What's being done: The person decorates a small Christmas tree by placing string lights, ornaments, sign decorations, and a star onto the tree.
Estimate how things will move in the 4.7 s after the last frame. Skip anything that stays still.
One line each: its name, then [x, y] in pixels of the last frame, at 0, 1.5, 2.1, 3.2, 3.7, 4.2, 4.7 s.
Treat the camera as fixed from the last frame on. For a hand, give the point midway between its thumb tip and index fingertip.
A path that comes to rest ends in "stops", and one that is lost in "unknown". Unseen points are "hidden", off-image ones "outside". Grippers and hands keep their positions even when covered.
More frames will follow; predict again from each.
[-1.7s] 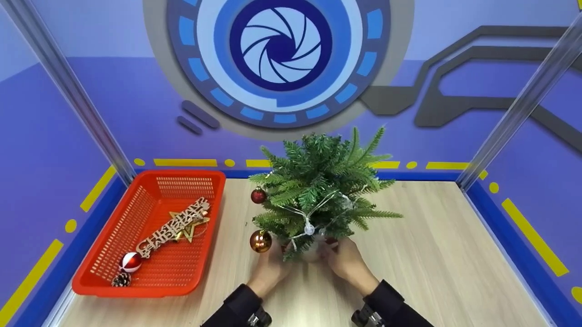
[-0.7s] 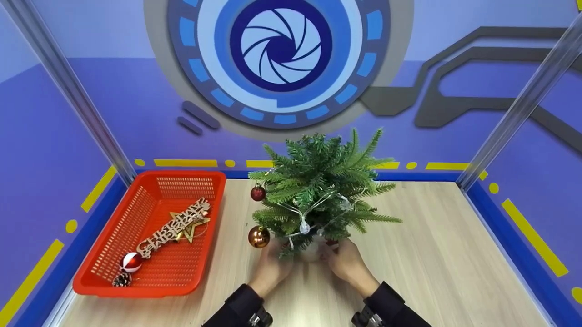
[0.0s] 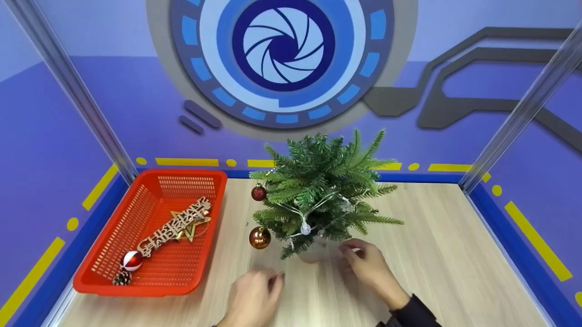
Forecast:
frosted pine cone ornament: [122, 279] [122, 279] [126, 280] [135, 248] [179, 219] [283, 250] [336, 268]
left hand: [283, 281] [144, 250] [139, 263] [142, 256] [190, 220] [289, 256] [341, 273]
right hand: [344, 250] [363, 252] [363, 255] [364, 254] [366, 253] [359, 261] [354, 260]

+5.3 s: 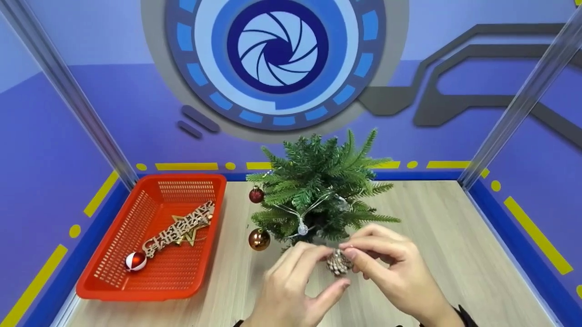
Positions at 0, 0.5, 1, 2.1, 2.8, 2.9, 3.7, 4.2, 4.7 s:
frosted pine cone ornament: [338, 263] [348, 261] [348, 264] [343, 238] hidden hidden hidden hidden hidden
left hand: [345, 268] [348, 256] [345, 257] [338, 232] [331, 219] [331, 219] [330, 210] [331, 212] [332, 221]
right hand: [350, 254] [349, 247] [348, 247] [351, 228] [343, 208] [342, 208] [341, 204] [342, 208] [345, 212]

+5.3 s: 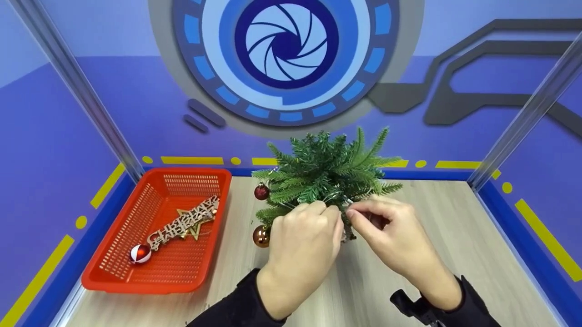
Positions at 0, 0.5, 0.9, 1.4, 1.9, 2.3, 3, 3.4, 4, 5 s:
red and white ball ornament: [140, 254] [140, 254] [140, 254] [142, 253] [143, 252] [144, 252] [142, 241] [160, 222] [237, 237] [329, 284]
left hand: [338, 220] [338, 216] [280, 211] [191, 209] [154, 242] [155, 253] [152, 240] [174, 221] [252, 237] [341, 285]
right hand: [351, 216] [362, 217] [389, 222] [412, 225] [402, 235] [391, 251] [389, 253] [383, 260] [367, 272] [363, 268]

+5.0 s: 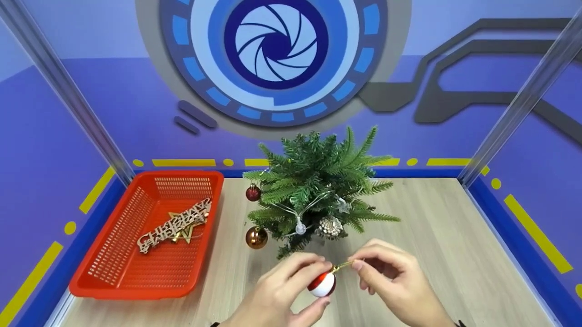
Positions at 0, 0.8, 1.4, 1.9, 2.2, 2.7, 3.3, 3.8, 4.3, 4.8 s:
red and white ball ornament: [321, 283] [348, 276] [347, 281] [351, 276] [345, 280] [351, 277] [347, 246] [344, 241] [341, 242] [340, 247]
left hand: [333, 284] [347, 272] stops
right hand: [356, 267] [356, 261] [354, 264] [355, 266] [352, 265] [358, 258] [356, 241] [354, 235] stops

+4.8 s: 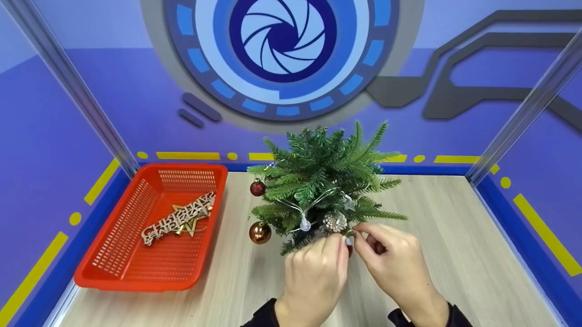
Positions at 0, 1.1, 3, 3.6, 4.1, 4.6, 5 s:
red and white ball ornament: [349, 248] [265, 219] stops
left hand: [346, 247] [337, 260] [314, 258] [305, 253] [297, 258] [309, 271] [315, 268]
right hand: [358, 235] [367, 248] [330, 240] [327, 237] [329, 238] [336, 234] [328, 229]

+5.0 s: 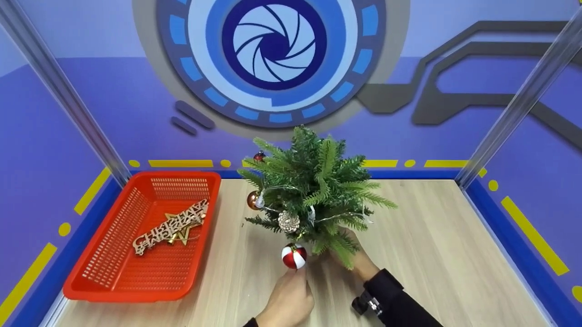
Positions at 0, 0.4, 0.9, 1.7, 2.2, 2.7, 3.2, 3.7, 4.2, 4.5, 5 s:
left hand: [309, 274] [306, 267] [301, 265] [296, 263] [293, 270] [293, 271] [292, 272] [263, 288] [192, 224] [172, 208] [178, 207]
right hand: [322, 234] [321, 239] [325, 241] [325, 243] [325, 247] [322, 250] [321, 269] [349, 272] [374, 262] stops

